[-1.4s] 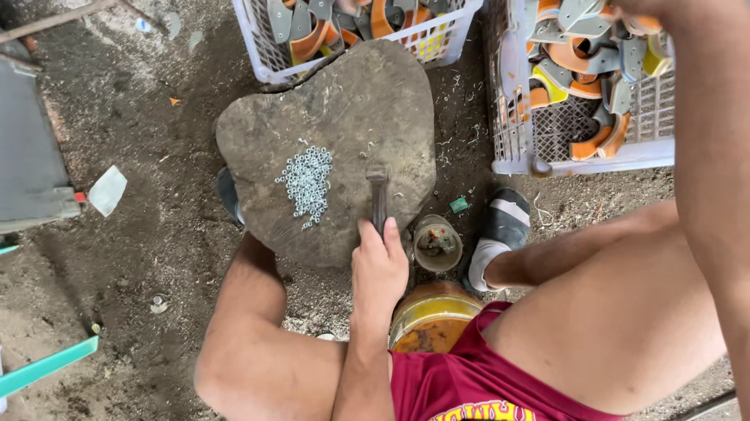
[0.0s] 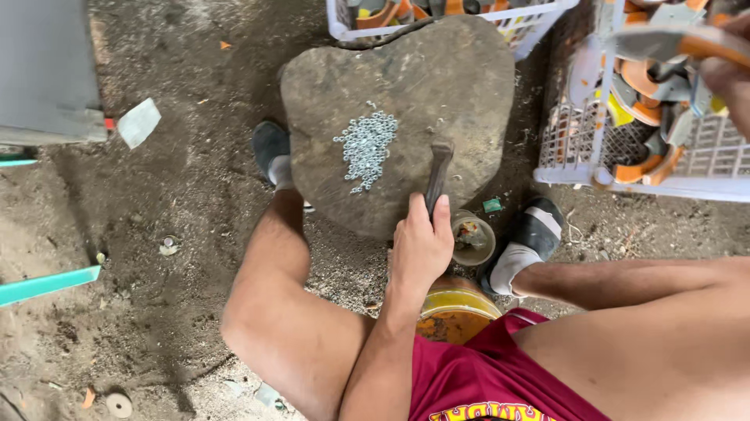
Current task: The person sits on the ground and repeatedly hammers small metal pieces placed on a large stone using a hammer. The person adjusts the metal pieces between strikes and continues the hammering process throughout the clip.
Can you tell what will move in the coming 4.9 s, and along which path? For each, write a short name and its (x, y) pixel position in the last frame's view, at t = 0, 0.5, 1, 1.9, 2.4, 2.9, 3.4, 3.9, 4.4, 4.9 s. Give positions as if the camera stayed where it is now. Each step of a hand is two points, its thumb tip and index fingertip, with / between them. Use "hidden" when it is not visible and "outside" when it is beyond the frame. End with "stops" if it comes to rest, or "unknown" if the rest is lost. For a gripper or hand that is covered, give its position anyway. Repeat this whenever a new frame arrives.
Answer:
metal hammer: (437, 175) (436, 177) (441, 173) (441, 174) (438, 175) (438, 176) (438, 176) (448, 176) (453, 162) (466, 170)
grey metal piece with orange handle: (682, 44) (499, 143) (484, 145) (467, 159) (473, 149) (478, 147) (477, 149) (501, 142) (510, 140) (515, 144)
left hand: (443, 198)/(431, 204) (439, 201)/(430, 200) (444, 198)/(428, 203) (443, 198)/(427, 204) (441, 200)/(426, 203) (443, 201)/(424, 206) (443, 204)/(425, 208) (455, 201)/(438, 205) (464, 191)/(448, 193) (473, 196)/(457, 193)
right hand: (662, 105)/(652, 104) (521, 147)/(528, 139) (488, 154)/(481, 146) (392, 129)/(399, 113) (481, 142)/(478, 129) (486, 155)/(484, 144) (485, 155)/(479, 143) (508, 154)/(508, 126) (518, 148)/(516, 125) (523, 147)/(519, 125)

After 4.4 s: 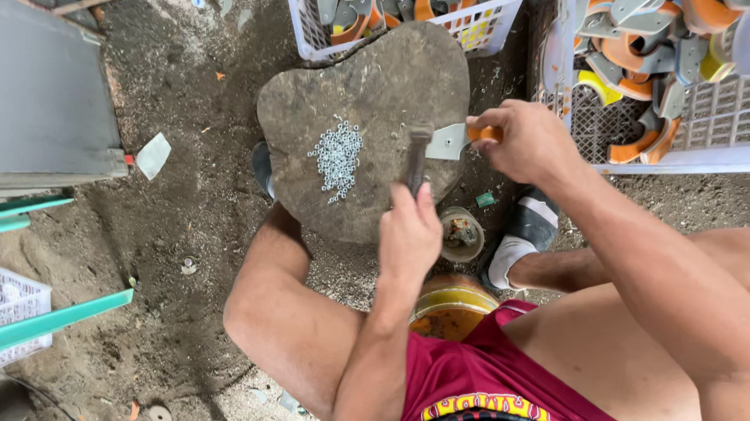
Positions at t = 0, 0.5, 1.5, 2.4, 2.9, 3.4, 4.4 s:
metal hammer: (416, 161) (427, 169) (440, 182) (398, 173) (397, 169) (396, 168) (393, 178)
grey metal piece with orange handle: (465, 136) (470, 139) (478, 137) (459, 139) (425, 148) (425, 148) (415, 158)
left hand: (428, 189)/(417, 191) (435, 192)/(423, 190) (449, 233)/(436, 218) (405, 197)/(392, 199) (403, 195)/(393, 204) stops
right hand: (478, 142)/(474, 120) (483, 140)/(477, 120) (482, 150)/(476, 131) (475, 150)/(471, 125) (361, 119)/(351, 110) (384, 101)/(384, 91) (426, 156)/(424, 147)

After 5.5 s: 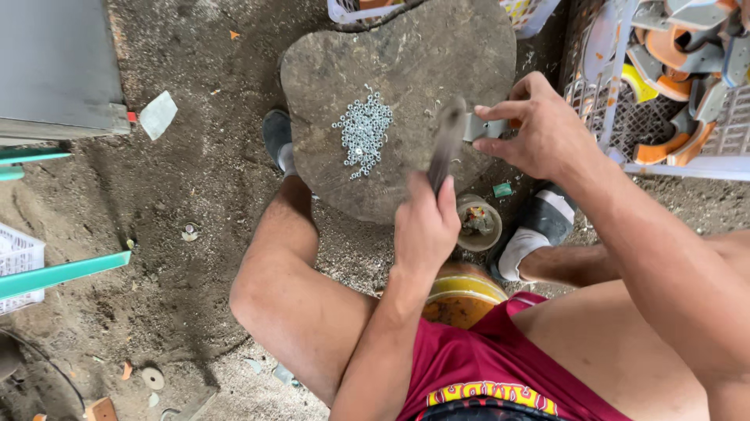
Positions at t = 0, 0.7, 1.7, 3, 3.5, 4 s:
metal hammer: (444, 150) (465, 144) (435, 156) (438, 169) (432, 157) (444, 154)
grey metal piece with orange handle: (490, 125) (506, 123) hidden hidden hidden hidden
grey metal piece with orange handle: hidden hidden hidden hidden (621, 54) (509, 120)
left hand: (451, 167)/(431, 169) (465, 200)/(449, 195) (444, 181)/(431, 190) (445, 188)/(426, 189) (442, 180)/(434, 188) (446, 180)/(434, 181)

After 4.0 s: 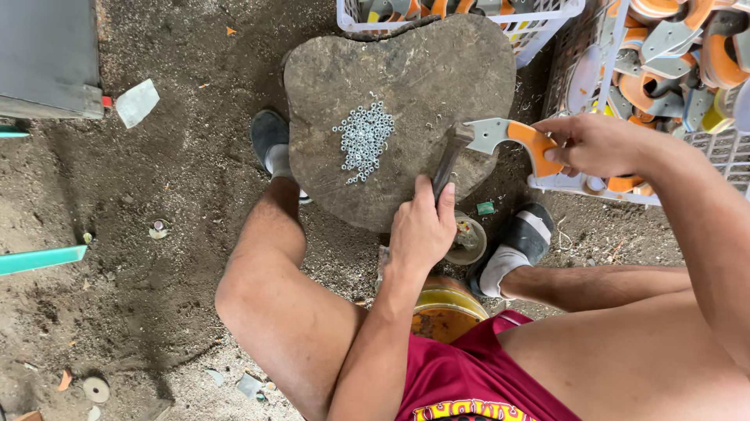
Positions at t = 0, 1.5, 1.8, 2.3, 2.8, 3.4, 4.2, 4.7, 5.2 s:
metal hammer: (449, 160) (453, 161) (449, 161) (451, 159) (451, 160) (470, 154) (460, 204) (431, 224) (435, 162)
grey metal piece with orange handle: (511, 132) (494, 139) (494, 139) (493, 133) (493, 133) (507, 131) (513, 126) (506, 130) (507, 133)
left hand: (450, 185)/(436, 186) (454, 183)/(440, 193) (451, 184)/(431, 189) (454, 185)/(434, 190) (454, 187)/(434, 189) (474, 186)/(454, 187) (492, 190)/(477, 180) (484, 190)/(466, 194) (441, 185)/(425, 187)
right hand: (548, 156)/(536, 125) (400, 107)/(397, 97) (491, 109)/(490, 97) (505, 142)/(489, 131) (506, 145)/(487, 130) (513, 145)/(516, 117) (519, 140)/(519, 115) (515, 144)/(514, 119) (515, 146)/(514, 122)

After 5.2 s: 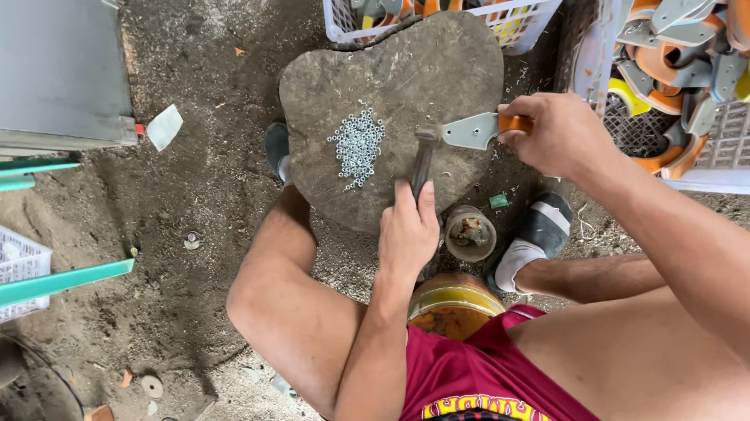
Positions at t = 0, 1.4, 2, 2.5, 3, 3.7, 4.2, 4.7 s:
metal hammer: (423, 161) (425, 154) (423, 157) (424, 156) (422, 156) (381, 185) (409, 158) (437, 167)
grey metal piece with orange handle: (496, 125) (493, 122) (463, 129) (461, 130) (472, 130) (478, 128) (483, 130) hidden
left hand: (429, 185)/(416, 187) (426, 181)/(414, 188) (428, 179)/(413, 187) (427, 181)/(414, 189) (428, 183)/(414, 184) (414, 216)/(410, 205) (422, 188)/(413, 193) (441, 191)/(427, 193)
right hand: (505, 138)/(503, 113) (448, 90)/(452, 84) (456, 134)/(452, 121) (455, 135)/(451, 121) (469, 153)/(462, 117) (472, 152)/(466, 117) (479, 157)/(470, 112) unknown

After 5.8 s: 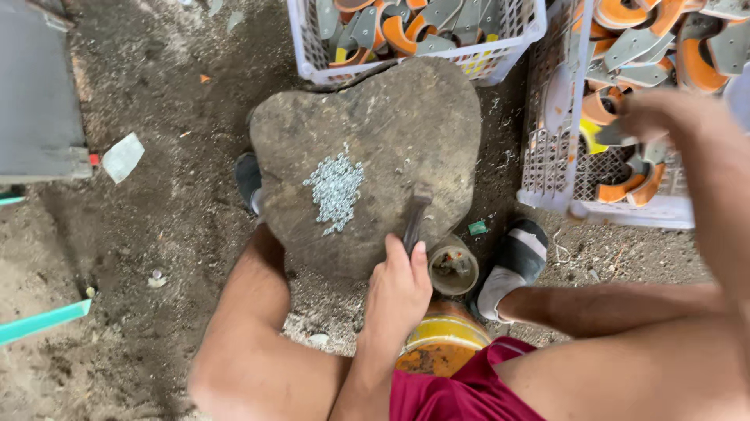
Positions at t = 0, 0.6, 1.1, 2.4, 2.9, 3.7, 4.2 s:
grey metal piece with orange handle: (619, 132) (478, 174) (467, 178) (481, 175) (481, 175) (470, 178) (463, 179)
right hand: (599, 127)/(628, 129) (477, 178)/(481, 163) (471, 178)/(461, 150) (478, 127)/(481, 101) (374, 154)/(365, 144) (471, 183)/(467, 173) (467, 191)/(456, 180)

